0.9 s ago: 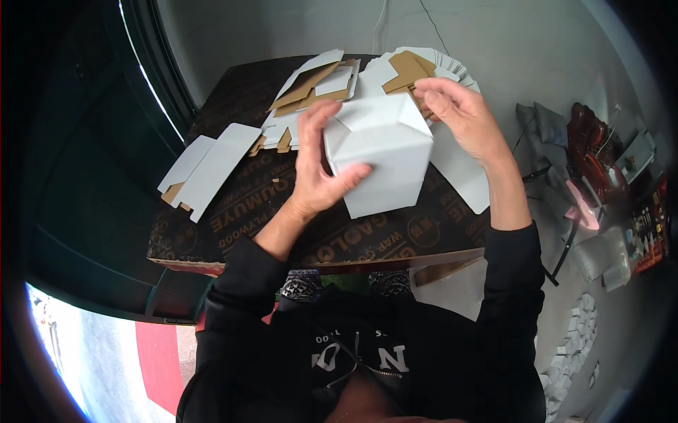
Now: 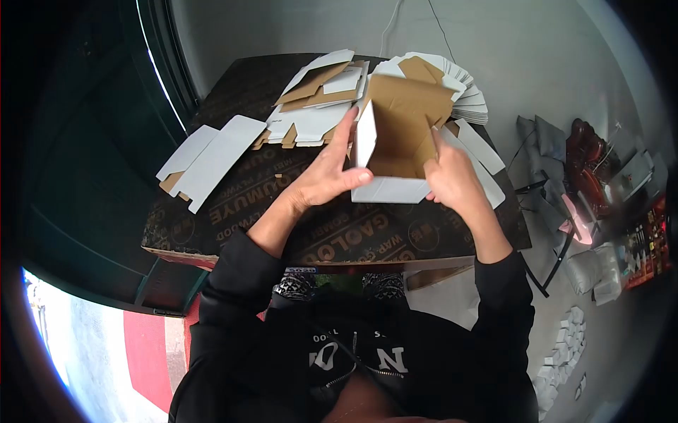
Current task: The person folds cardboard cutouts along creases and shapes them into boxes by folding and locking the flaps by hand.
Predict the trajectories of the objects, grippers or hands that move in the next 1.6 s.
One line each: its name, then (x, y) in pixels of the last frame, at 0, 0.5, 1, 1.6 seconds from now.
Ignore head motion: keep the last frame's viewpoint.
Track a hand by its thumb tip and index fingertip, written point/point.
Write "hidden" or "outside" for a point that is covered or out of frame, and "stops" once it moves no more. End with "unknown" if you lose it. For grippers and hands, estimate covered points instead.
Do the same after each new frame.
white cardboard box with brown interior: (398, 148) (398, 178) stops
left hand: (368, 168)/(354, 113) (381, 208)/(371, 132) (373, 221)/(362, 132) (366, 229)/(371, 164)
right hand: (430, 165)/(426, 151) (417, 187)/(403, 183) (402, 197)/(398, 200) (435, 184)/(427, 176)

